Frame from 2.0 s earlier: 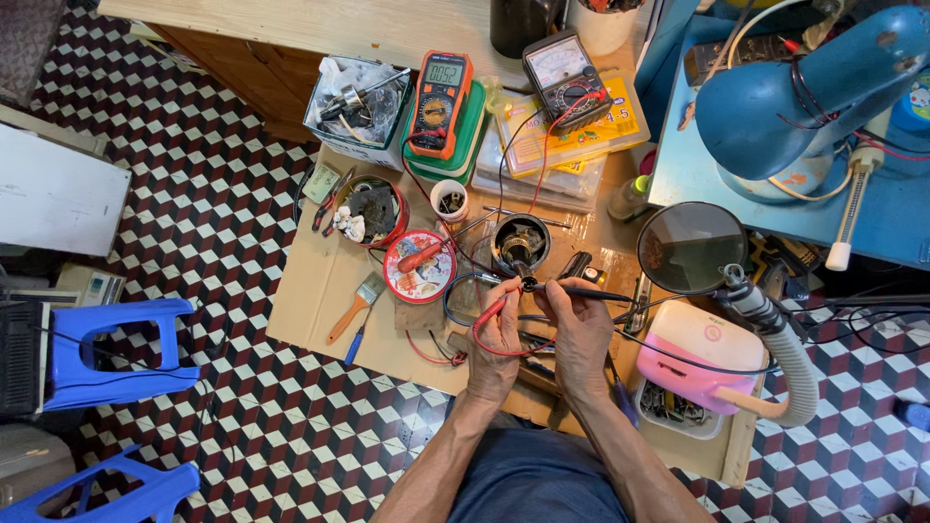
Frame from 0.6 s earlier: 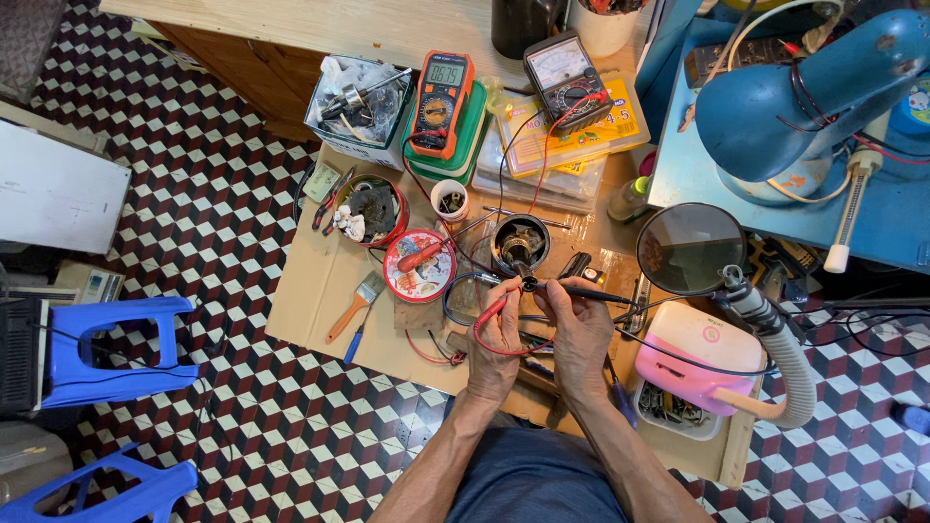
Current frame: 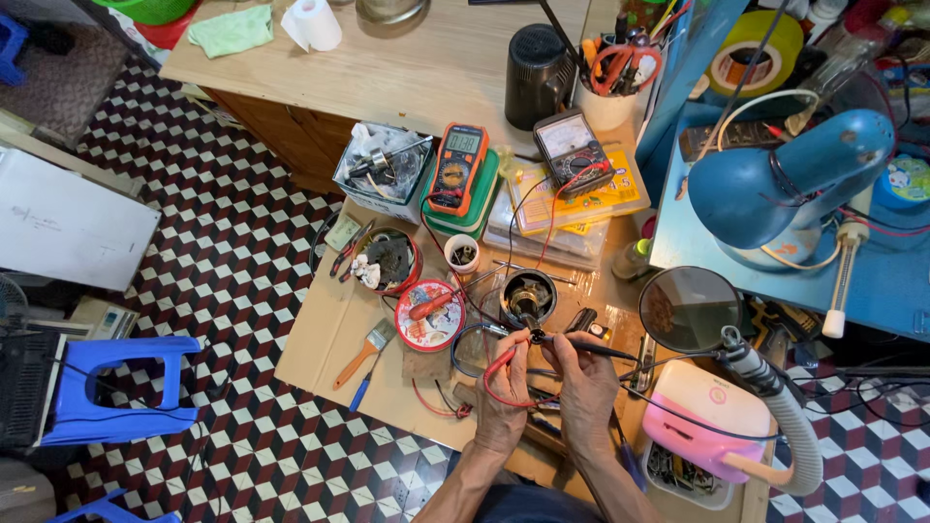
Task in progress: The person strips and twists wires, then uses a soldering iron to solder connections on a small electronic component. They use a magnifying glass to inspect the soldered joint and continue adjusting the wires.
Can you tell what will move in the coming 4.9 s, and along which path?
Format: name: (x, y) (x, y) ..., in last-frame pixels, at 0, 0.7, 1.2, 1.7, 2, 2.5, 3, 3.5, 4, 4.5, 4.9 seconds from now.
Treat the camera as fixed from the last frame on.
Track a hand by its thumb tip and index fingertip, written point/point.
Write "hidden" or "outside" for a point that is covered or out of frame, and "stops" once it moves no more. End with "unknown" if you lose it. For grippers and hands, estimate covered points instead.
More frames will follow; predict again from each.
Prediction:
black multimeter probe: (593, 349) (593, 352) (588, 360) (600, 396) (620, 369) (606, 317) stops
red multimeter probe: (503, 359) (502, 363) (503, 370) (471, 428) (478, 439) (482, 418) (477, 407) (465, 440) (465, 440) (465, 440) hidden
dark audio cable with silver connector: (456, 353) (456, 353) (456, 353) (456, 353) (456, 353) (456, 353) (456, 353) (481, 318) (488, 321) (485, 381) (496, 383)
left hand: (523, 363)/(523, 334) (521, 367)/(521, 338) (521, 370)/(522, 348) (475, 419)/(479, 402) (478, 439)/(482, 421) (479, 424)/(483, 406) (482, 381)/(492, 397) (478, 361)/(479, 343) (483, 360)/(478, 350) (471, 396)/(482, 393) (501, 387)/(513, 395)
right hand: (563, 341)/(563, 337) (561, 346)/(562, 341) (561, 352)/(560, 350) (582, 404)/(576, 403) (627, 351)/(620, 354) (577, 401)/(589, 392) (572, 402)/(578, 382) (566, 426)/(576, 400) (545, 449)/(555, 432) (549, 446)/(556, 442) (495, 437)/(491, 435)

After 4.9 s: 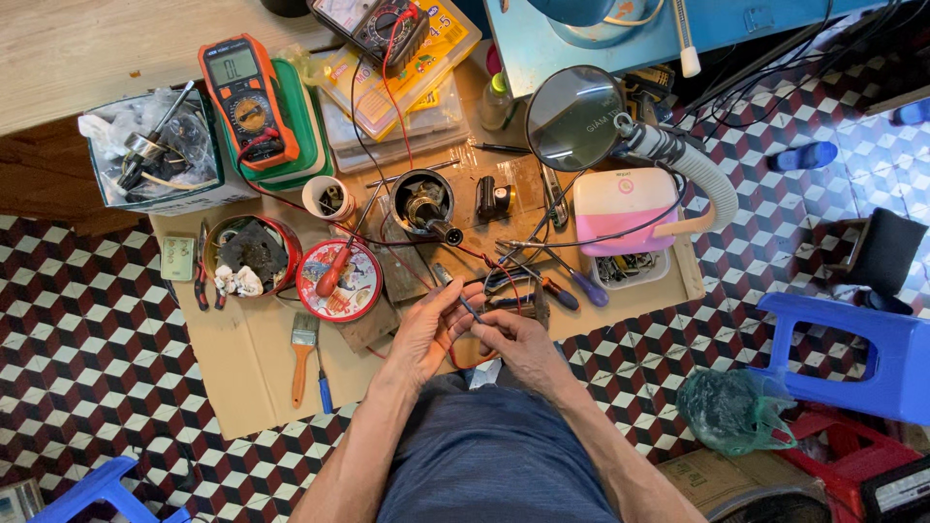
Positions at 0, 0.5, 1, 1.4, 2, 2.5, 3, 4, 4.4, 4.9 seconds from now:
dark audio cable with silver connector: (474, 312) (467, 300) (476, 307) (475, 308) (474, 304) (475, 315) (471, 308) (502, 132) (491, 117) (484, 122)
left hand: (453, 282)/(467, 280) (457, 290)/(471, 274) (468, 291)/(478, 272) (469, 293)/(478, 271) (458, 285)/(475, 275) (454, 288)/(469, 283) (450, 284)/(464, 287) (489, 202)/(502, 201) (485, 193)/(495, 189) (482, 195)/(491, 189)
right hand: (478, 327)/(472, 327) (488, 318)/(482, 318) (492, 323)/(490, 312) (493, 323)/(489, 313) (492, 323)/(492, 314) (490, 327)/(492, 318) (494, 325)/(496, 314) (524, 195)/(520, 185) (522, 188)/(516, 194) (512, 190)/(515, 189)

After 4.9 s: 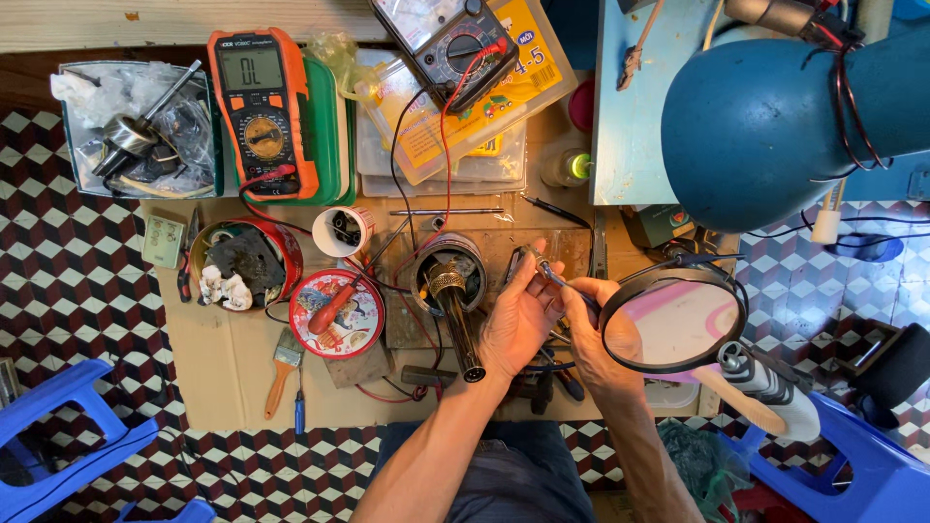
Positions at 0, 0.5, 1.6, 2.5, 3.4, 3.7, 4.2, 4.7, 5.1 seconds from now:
dark audio cable with silver connector: (564, 285) (557, 286) (542, 350) (426, 422) (406, 406) (404, 409) (448, 405) (468, 351) (484, 354)
left hand: (525, 262)/(539, 245) (520, 261)/(539, 247) (541, 333)/(555, 319) (359, 413)/(373, 379) (271, 451)/(283, 413) (254, 436)/(266, 401) (367, 391)/(378, 362) (417, 355)/(431, 343) (426, 365)/(440, 345)
right hand: (566, 294)/(569, 287) (559, 297)/(566, 288) (545, 368)/(551, 352) (543, 381)/(543, 369) (530, 332)/(526, 316) (497, 340)/(489, 331) (635, 346)/(627, 341) (681, 225)/(676, 206) (695, 254)/(694, 243)

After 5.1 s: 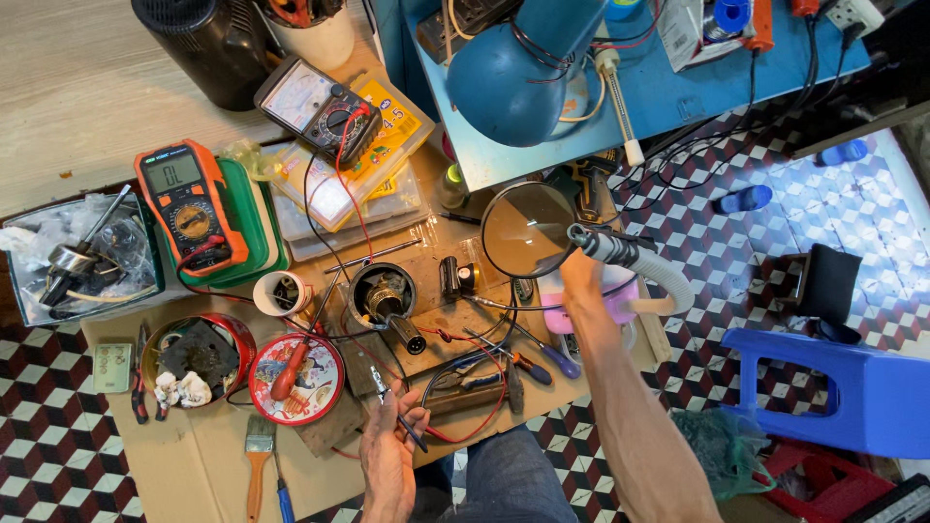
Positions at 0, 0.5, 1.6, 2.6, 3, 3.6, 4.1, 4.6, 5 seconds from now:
dark audio cable with silver connector: (436, 376) (411, 448) (412, 391) (483, 357) (467, 365) (482, 383) (515, 390) (459, 437) (491, 394)
left hand: (384, 399)/(397, 386) (222, 505)/(243, 470) (331, 448)/(348, 421) (427, 386)/(439, 385) (446, 370)/(452, 367) (445, 377)/(471, 384) (396, 395)/(389, 371) (437, 391)/(437, 373) (472, 421)/(481, 415)
right hand: (558, 233)/(554, 228) (524, 275)/(526, 269) (516, 309)/(520, 293) (568, 334)/(553, 320) (476, 366)/(479, 365) (493, 358)/(480, 364) (513, 381)/(499, 362) (600, 324)/(601, 300) (576, 320)/(577, 313)

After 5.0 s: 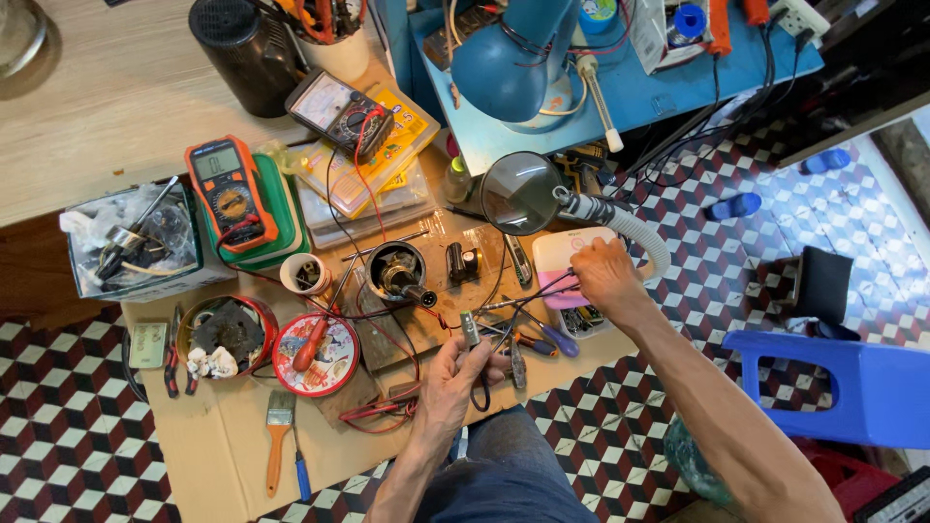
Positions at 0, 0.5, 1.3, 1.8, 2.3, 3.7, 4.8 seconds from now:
dark audio cable with silver connector: (501, 337) (499, 273) (487, 294) (482, 298) (487, 282) (464, 277) (468, 288)
left hand: (481, 345)/(490, 345) (492, 283)/(492, 279) (468, 320)/(465, 317) (443, 321)/(442, 324) (468, 315)/(477, 302) (452, 320)/(458, 311) (437, 326)/(433, 317)
right hand: (581, 278)/(582, 273) (529, 289)/(517, 284) (521, 270)/(512, 263) (530, 259)/(522, 255) (526, 277)/(518, 272) (528, 287)/(515, 279) (522, 282)/(510, 274)

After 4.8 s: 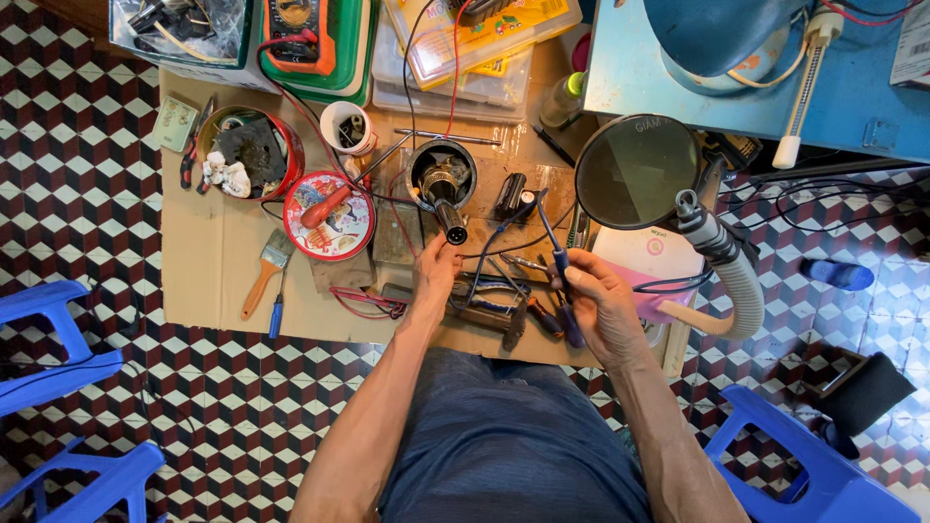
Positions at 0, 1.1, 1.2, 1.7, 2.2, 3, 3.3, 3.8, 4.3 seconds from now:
dark audio cable with silver connector: (509, 232) (543, 238) (545, 236) (538, 287) (540, 307) (533, 315) (544, 294) (531, 280) (541, 290)
left hand: (454, 246)/(455, 232) (507, 242)/(501, 228) (507, 243)/(503, 234) (476, 251)/(473, 248) (492, 259)/(503, 246) (476, 254)/(484, 244) (511, 264)/(509, 256) (542, 294)/(556, 292) (499, 256)/(512, 253)
right hand: (572, 273)/(564, 254) (570, 312)/(566, 291) (591, 323)/(586, 301) (607, 396)/(603, 388) (607, 374)/(598, 350) (595, 380)/(588, 359) (596, 360)/(600, 339) (571, 329)/(577, 307) (592, 346)/(595, 326)

